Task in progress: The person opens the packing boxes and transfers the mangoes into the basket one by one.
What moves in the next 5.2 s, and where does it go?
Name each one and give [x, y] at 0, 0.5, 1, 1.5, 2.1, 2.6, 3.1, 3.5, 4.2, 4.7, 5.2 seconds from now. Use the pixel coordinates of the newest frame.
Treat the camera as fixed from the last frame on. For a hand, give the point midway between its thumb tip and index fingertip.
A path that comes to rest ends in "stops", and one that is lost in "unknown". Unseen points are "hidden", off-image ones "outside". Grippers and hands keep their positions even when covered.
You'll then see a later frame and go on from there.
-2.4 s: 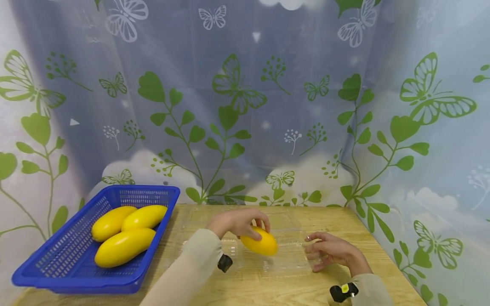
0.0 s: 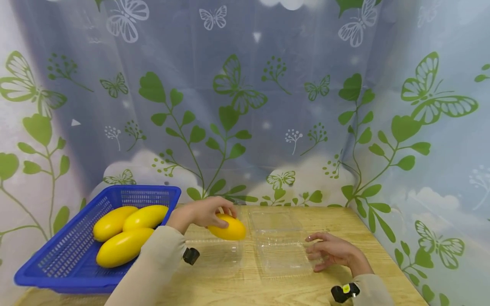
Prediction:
yellow mango: [227, 228] [220, 225] [213, 225] [205, 225] [194, 225] [188, 226] [186, 224] [182, 224] [168, 222] [155, 222] [142, 221]
left hand: [234, 220] [227, 217] [219, 216] [212, 216] [202, 216] [196, 216] [194, 216] [190, 215] [177, 213] [164, 213] [153, 214]

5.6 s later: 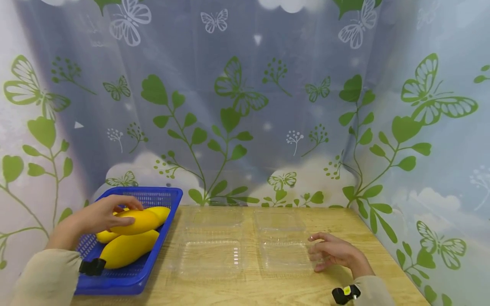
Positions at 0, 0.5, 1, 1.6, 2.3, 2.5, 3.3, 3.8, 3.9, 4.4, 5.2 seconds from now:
yellow mango: [135, 223] [122, 226] [115, 225] [107, 228] [97, 232] [96, 235] [95, 250] [95, 260] stops
left hand: [147, 213] [134, 216] [127, 217] [119, 218] [112, 221] [112, 223] unknown

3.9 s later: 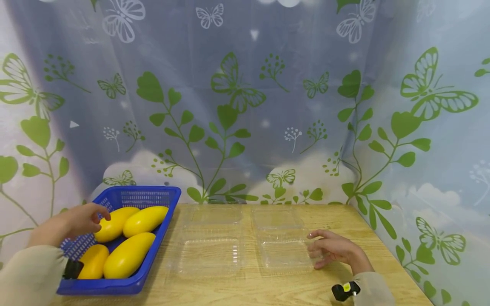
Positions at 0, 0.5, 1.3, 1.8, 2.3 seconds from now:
left hand: [114, 220] [129, 216] [172, 220] [187, 221] [196, 222]
right hand: [306, 238] [305, 238] [305, 234] [304, 229] [304, 226]

